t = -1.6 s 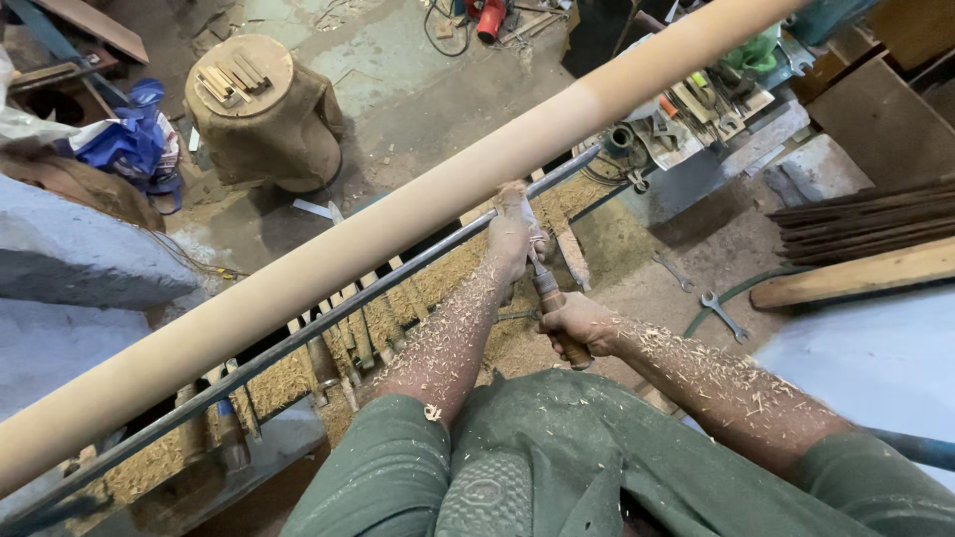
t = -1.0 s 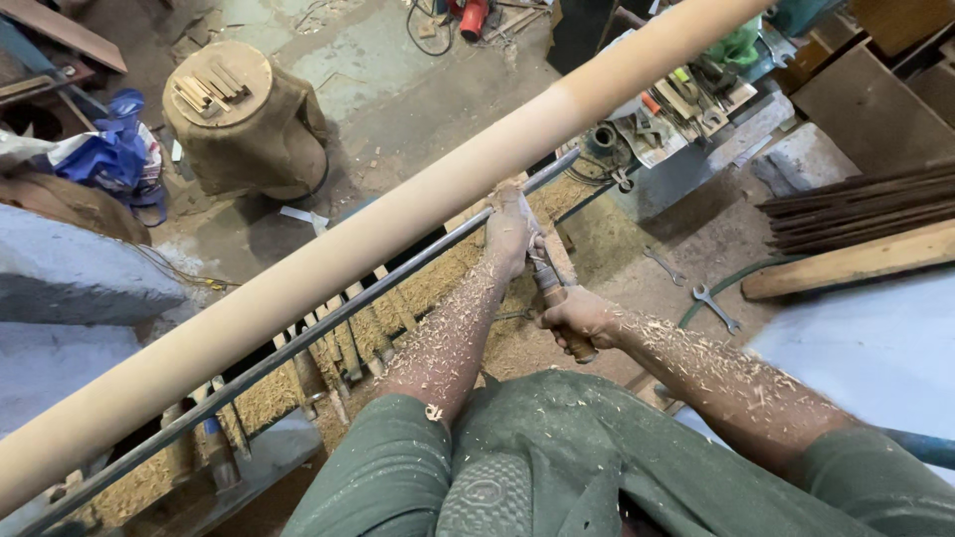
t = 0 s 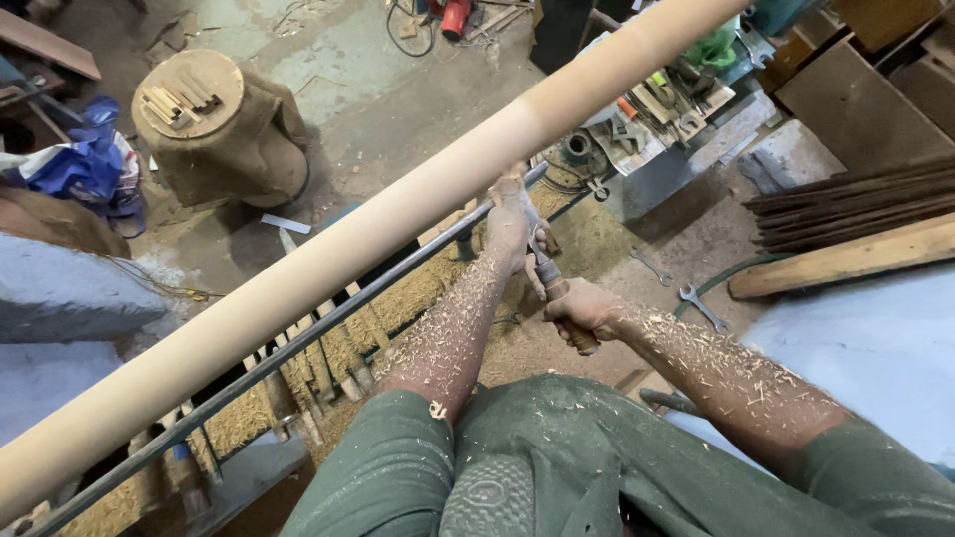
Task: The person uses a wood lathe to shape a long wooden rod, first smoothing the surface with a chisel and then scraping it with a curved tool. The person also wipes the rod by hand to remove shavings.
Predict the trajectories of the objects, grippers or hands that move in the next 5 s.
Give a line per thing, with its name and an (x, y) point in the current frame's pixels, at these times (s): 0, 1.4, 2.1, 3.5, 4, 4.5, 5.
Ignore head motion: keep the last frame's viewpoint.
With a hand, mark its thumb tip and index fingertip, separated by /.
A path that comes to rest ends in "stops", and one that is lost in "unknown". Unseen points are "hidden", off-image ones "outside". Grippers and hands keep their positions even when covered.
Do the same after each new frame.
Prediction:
wooden-handled turning chisel: (548, 272) (571, 254) (607, 293) (527, 198) stops
left hand: (505, 178)/(531, 212) (526, 161)/(550, 192) (458, 337)/(449, 362) (308, 501)/(301, 510) (294, 508)/(291, 522) outside outside
right hand: (544, 316)/(552, 312) (567, 297)/(572, 297) (620, 322)/(629, 307) (569, 236)/(583, 224) (569, 372)/(565, 346) (526, 374)/(526, 347) (528, 346)/(516, 324)

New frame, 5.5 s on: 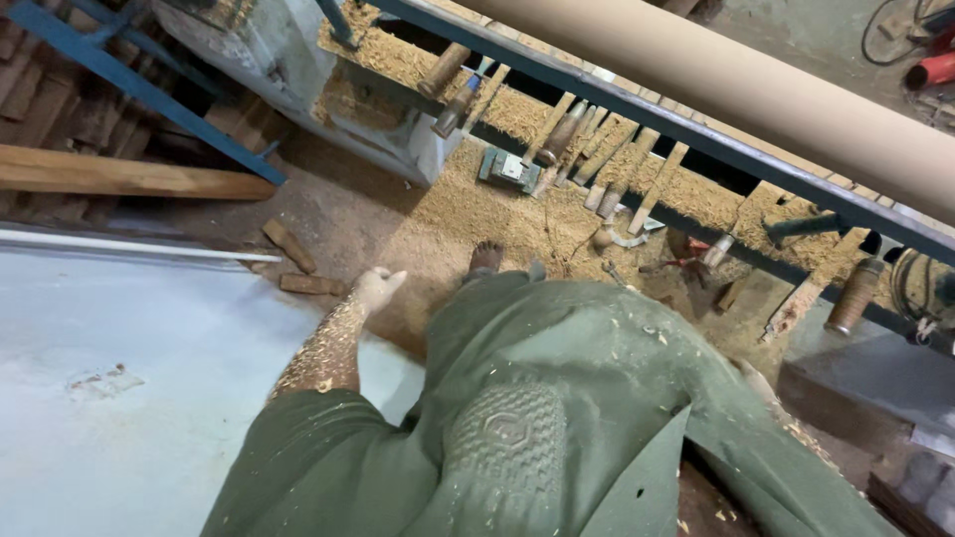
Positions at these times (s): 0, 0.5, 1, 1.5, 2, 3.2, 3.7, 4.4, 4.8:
long wooden rod: (709, 72) (709, 72) (709, 72) (709, 72) (709, 72) (709, 72) (709, 72) (709, 72) (653, 62)
left hand: (413, 268)/(395, 269) (396, 186)/(384, 190) (336, 164)/(324, 174) (315, 176)/(306, 188) (298, 151)/(290, 161) (374, 145)/(379, 135) (373, 152)/(382, 141) (391, 92)/(413, 75) outside
right hand: (705, 360)/(708, 340) (665, 366)/(675, 347) (612, 341)/(625, 324) (614, 290)/(630, 277) (583, 299)/(601, 290) outside unknown

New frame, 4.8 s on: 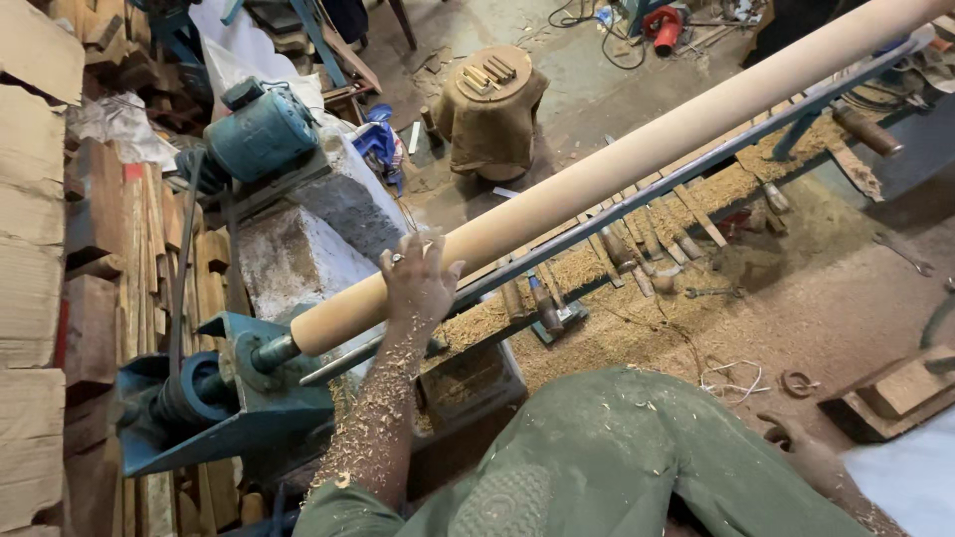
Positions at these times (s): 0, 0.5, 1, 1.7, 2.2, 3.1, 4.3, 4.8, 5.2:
long wooden rod: (612, 170) (612, 168) (612, 171) (610, 171) (609, 169) (596, 181) (598, 175) (600, 184) (598, 187)
left hand: (461, 266)/(440, 233) (465, 270)/(437, 228) (469, 264)/(434, 225) (466, 272)/(430, 236) (469, 270)/(432, 233) (467, 256)/(429, 257) (458, 241)/(430, 247) (467, 260)/(429, 247) (465, 261)/(430, 259)
right hand: (752, 438)/(756, 407) (759, 454)/(757, 421) (767, 460)/(767, 430) (772, 462)/(773, 435) (777, 471)/(777, 445) (784, 484)/(792, 454) (777, 470)/(784, 449) (731, 431)/(736, 407) (687, 210)/(701, 182)

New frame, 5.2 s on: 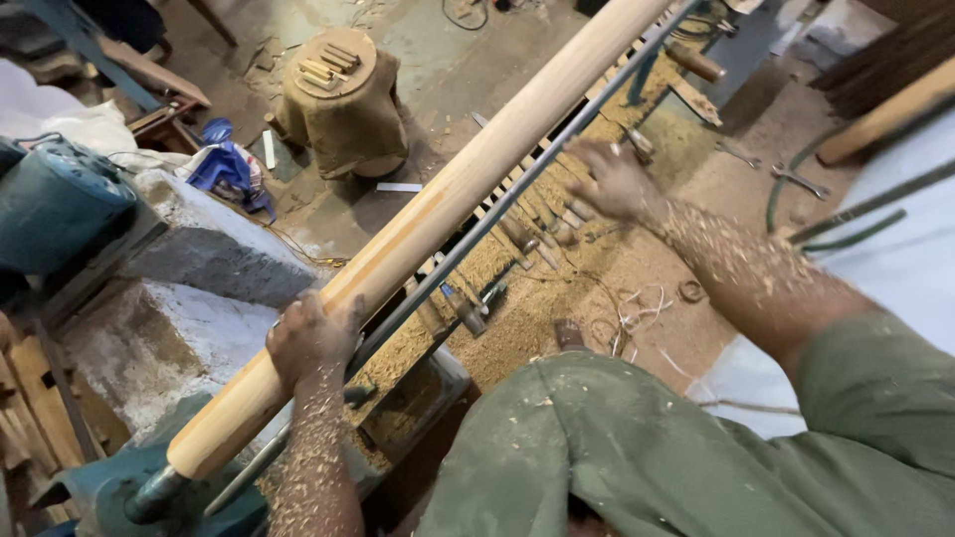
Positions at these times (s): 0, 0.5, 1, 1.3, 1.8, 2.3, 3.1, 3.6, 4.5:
long wooden rod: (477, 167) (498, 151) (505, 146) (503, 151) (502, 149) (502, 151) (492, 158) (491, 162) (485, 166)
left hand: (359, 298)/(318, 307) (326, 302)/(298, 313) (397, 266)/(353, 255) (380, 245)/(358, 255) (397, 248)/(362, 244) (380, 229)/(368, 258) (377, 249)/(348, 259) (373, 238)/(356, 264) (341, 225)/(329, 250)
right hand: (568, 181)/(574, 147) (524, 101)/(530, 85) (533, 96)/(532, 80) (519, 98)/(537, 101) (534, 106)/(535, 85) (515, 95)/(540, 101) (530, 107)/(530, 89) (513, 108)/(533, 111) (492, 94)/(511, 89)

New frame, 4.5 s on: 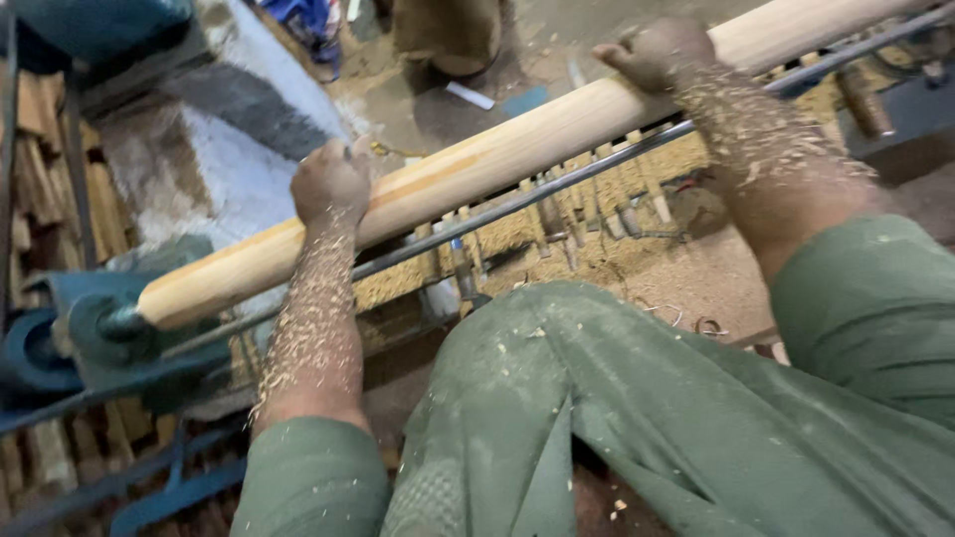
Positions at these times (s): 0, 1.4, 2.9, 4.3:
left hand: (364, 140)/(344, 159) (389, 173)/(365, 195) (397, 183)/(372, 188) (427, 201)/(381, 181)
right hand: (592, 51)/(620, 51) (609, 75)/(632, 80) (594, 161)/(576, 88) (593, 150)/(565, 97)

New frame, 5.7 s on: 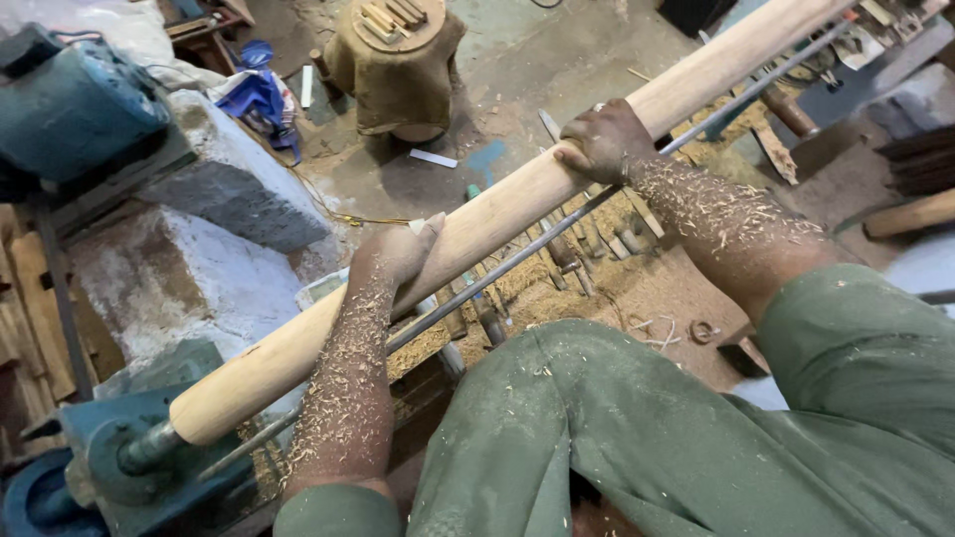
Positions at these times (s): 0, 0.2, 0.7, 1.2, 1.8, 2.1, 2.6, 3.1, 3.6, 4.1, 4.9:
long wooden rod: (522, 198) (527, 193) (553, 175) (555, 175) (556, 175) (559, 171) (549, 179) (552, 176) (557, 174) (562, 172) (578, 161)
left hand: (439, 218)/(416, 237) (439, 218)/(416, 241) (522, 223)/(478, 181) (517, 217)/(470, 207) (512, 204)/(475, 201) (512, 211)/(466, 197) (523, 218)/(467, 206) (505, 196)/(473, 203) (493, 184)/(457, 189) (504, 204)/(461, 205) (468, 178)/(445, 189)
right hand: (552, 155)/(567, 141) (554, 154)/(568, 145) (547, 154)/(569, 156) (536, 147)/(549, 145) (564, 165)/(573, 132) (562, 160)/(581, 142) (556, 149)/(579, 148) (539, 131)/(559, 139) (572, 138)/(576, 115) (579, 150)/(589, 130) (722, 33)/(702, 34)

